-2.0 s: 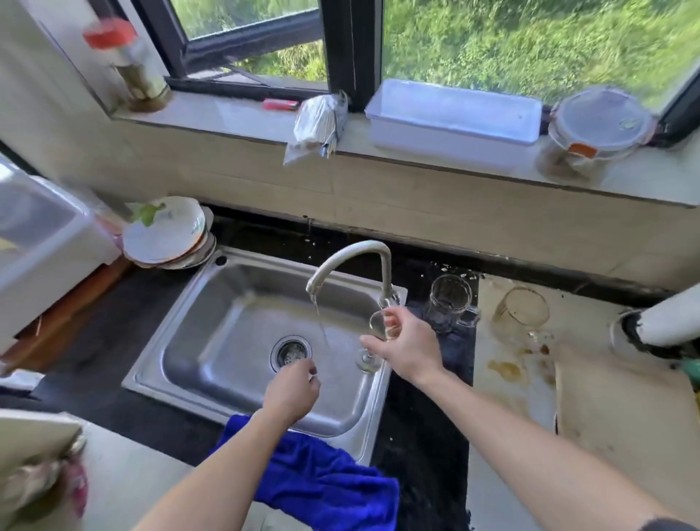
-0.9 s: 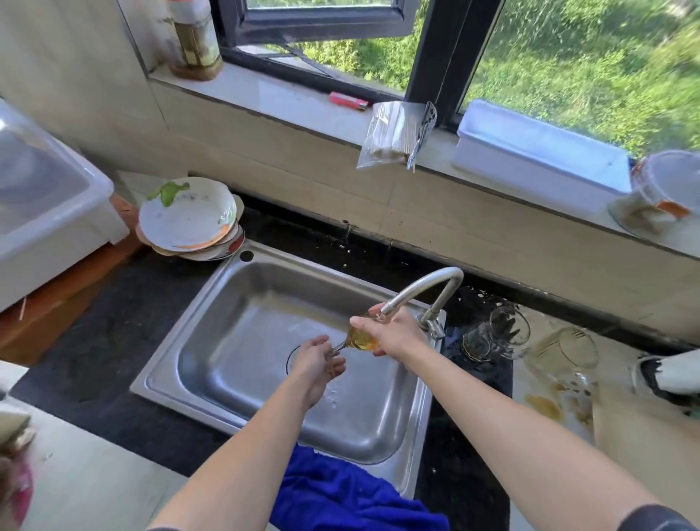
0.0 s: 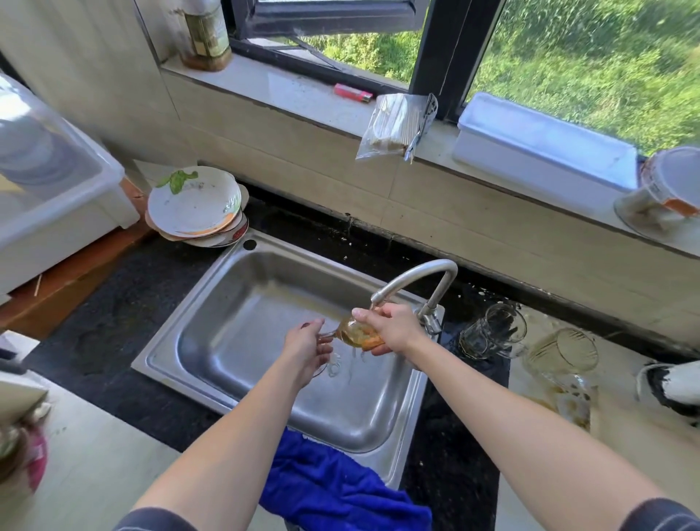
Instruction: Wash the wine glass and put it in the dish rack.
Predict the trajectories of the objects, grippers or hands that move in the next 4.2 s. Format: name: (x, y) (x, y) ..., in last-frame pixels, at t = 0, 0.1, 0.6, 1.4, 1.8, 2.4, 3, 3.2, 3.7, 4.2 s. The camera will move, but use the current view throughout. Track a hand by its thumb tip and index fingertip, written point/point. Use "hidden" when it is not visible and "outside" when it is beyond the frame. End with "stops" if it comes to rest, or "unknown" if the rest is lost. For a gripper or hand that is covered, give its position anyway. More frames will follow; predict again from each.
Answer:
clear stemmed wine glass: (353, 333) (352, 326) (355, 323) (354, 318) (355, 314) (361, 313) (359, 314) (357, 315) (354, 319) (349, 320)
left hand: (322, 321)/(324, 325) (316, 311)/(319, 311) (315, 321)/(314, 314) (330, 315)/(336, 331) (332, 323)/(333, 328) (335, 320)/(337, 316) (335, 330)/(336, 331) (331, 320)/(334, 328) (324, 330)/(328, 336) (320, 325)/(327, 340)
right hand: (353, 309)/(362, 319) (359, 306)/(360, 313) (359, 318)/(362, 323) (350, 332)/(351, 335) (355, 316)/(366, 335) (351, 323)/(360, 339) (351, 326)/(360, 334) (354, 329)/(360, 334) (348, 337)/(350, 326) (341, 340)/(351, 339)

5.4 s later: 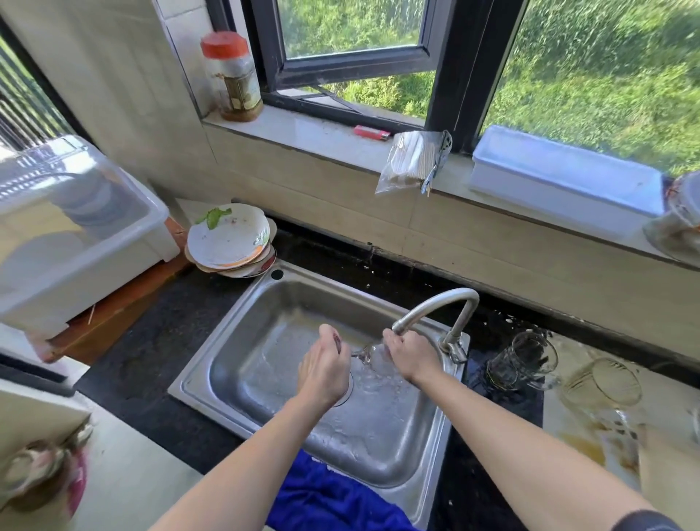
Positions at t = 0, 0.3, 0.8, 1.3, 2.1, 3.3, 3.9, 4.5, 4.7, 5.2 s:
clear stemmed wine glass: (374, 356) (373, 357) (375, 339) (383, 361) (429, 358) (427, 355) (388, 346) (382, 336) (389, 341) (461, 371)
left hand: (340, 338)/(335, 342) (335, 346)/(334, 355) (342, 360)/(343, 370) (351, 363)/(350, 366) (391, 348)/(395, 349) (385, 339)/(388, 344) (360, 375)/(363, 377) (342, 324)/(346, 335) (331, 351)/(335, 357) (398, 367)/(394, 367)
right hand: (386, 327)/(384, 354) (370, 335)/(366, 349) (353, 340)/(382, 324) (385, 334)/(386, 342) (412, 368)/(422, 337) (406, 364)/(421, 340) (370, 353)/(382, 329) (374, 347)/(380, 364) (372, 349)/(375, 360) (425, 362)/(435, 374)

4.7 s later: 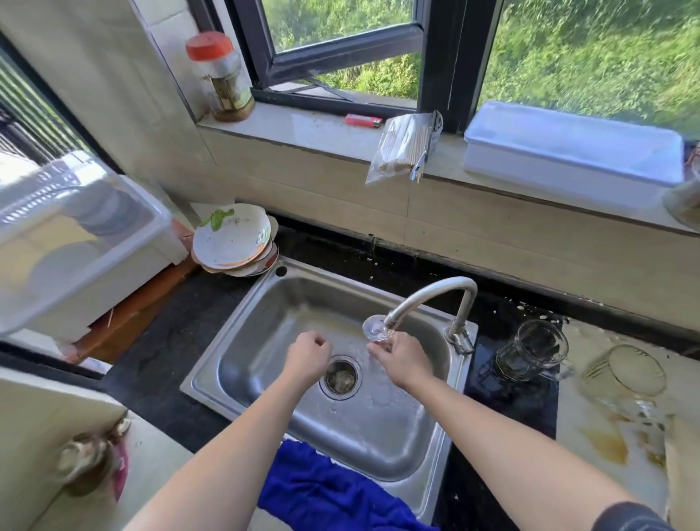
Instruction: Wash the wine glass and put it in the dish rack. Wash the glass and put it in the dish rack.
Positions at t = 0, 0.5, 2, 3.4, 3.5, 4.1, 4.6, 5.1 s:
clear stemmed wine glass: (378, 336) (448, 366) hidden hidden hidden hidden hidden hidden
left hand: (327, 346)/(331, 352) (394, 361)/(391, 362) unknown
right hand: (369, 343)/(373, 354) (421, 356)/(431, 367) unknown

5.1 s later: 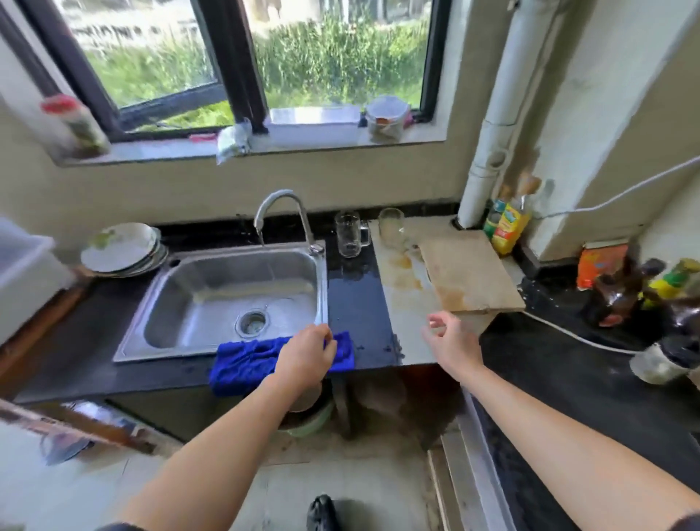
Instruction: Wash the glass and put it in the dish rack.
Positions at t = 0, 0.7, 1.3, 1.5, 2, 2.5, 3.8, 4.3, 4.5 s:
clear glass mug with handle: (349, 233) (349, 233) (344, 236) (318, 248) (264, 276) (255, 270) (252, 266) stops
left hand: (332, 339)/(329, 342) (286, 279)/(284, 283) (279, 276)/(279, 281) (275, 277)/(274, 281) (247, 276)/(259, 281) (237, 265)/(249, 269) (230, 264)/(246, 267) (230, 263)/(245, 267) (228, 257)/(243, 265)
right hand: (424, 323)/(428, 317) (352, 233)/(362, 230) (353, 221)/(355, 231) (329, 229)/(329, 240) (275, 255)/(270, 259) (264, 248)/(264, 250) (256, 245)/(260, 243) (253, 246)/(258, 249) (262, 248)/(263, 256)

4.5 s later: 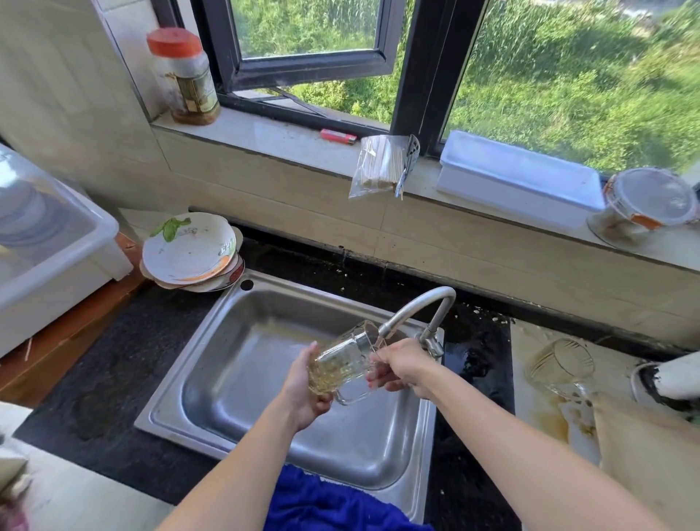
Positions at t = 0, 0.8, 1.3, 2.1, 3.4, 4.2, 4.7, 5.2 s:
clear glass mug with handle: (345, 359) (348, 367) (350, 353) (349, 360) (359, 344) (362, 346) (355, 349) (362, 345)
left hand: (323, 347)/(338, 367) (328, 355)/(349, 358) (322, 334)/(334, 356) (338, 336)/(341, 351) (349, 318)/(354, 333) (351, 319)/(353, 336) (353, 326)/(351, 336) (345, 320)/(355, 339)
right hand: (375, 356)/(372, 367) (383, 365)/(379, 369) (371, 351)/(369, 351) (371, 353)/(368, 362) (374, 370)/(364, 364) (352, 364)/(347, 361) (364, 380)/(356, 364) (350, 356)/(348, 355)

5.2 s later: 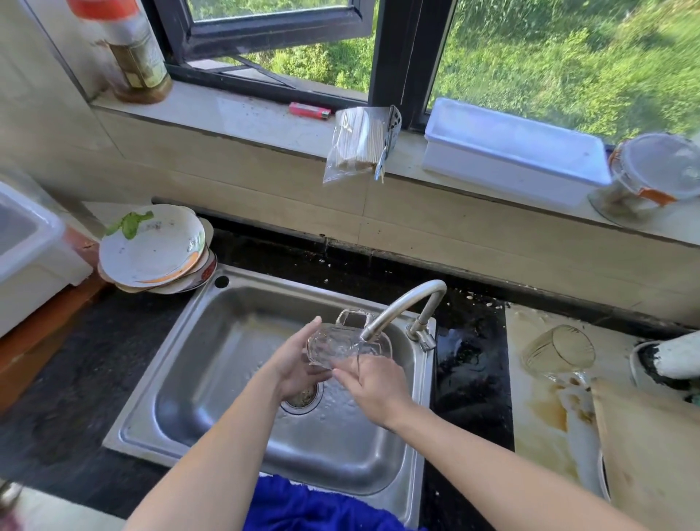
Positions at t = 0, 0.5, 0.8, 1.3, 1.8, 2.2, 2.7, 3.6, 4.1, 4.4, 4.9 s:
clear glass mug with handle: (346, 347) (335, 353) (334, 354) (335, 356) (337, 360) (337, 355) (330, 360) (349, 376) (390, 364) (358, 352) (363, 363)
left hand: (326, 320)/(339, 339) (325, 322)/(333, 336) (332, 327)/(332, 338) (317, 323)/(323, 337) (320, 327)/(324, 343) (321, 324)/(325, 345) (324, 335)/(338, 356) (330, 345)/(327, 364) (370, 340)/(367, 349) (340, 335)/(336, 345) (332, 356)/(335, 364)
right hand: (332, 362)/(331, 359) (352, 390)/(337, 369) (354, 393)/(336, 373) (323, 389)/(323, 382) (347, 391)/(331, 370) (329, 373)/(330, 370) (330, 349)/(327, 365) (352, 326)/(355, 344) (403, 321)/(414, 316) (348, 349)/(376, 329) (370, 309)/(363, 323)

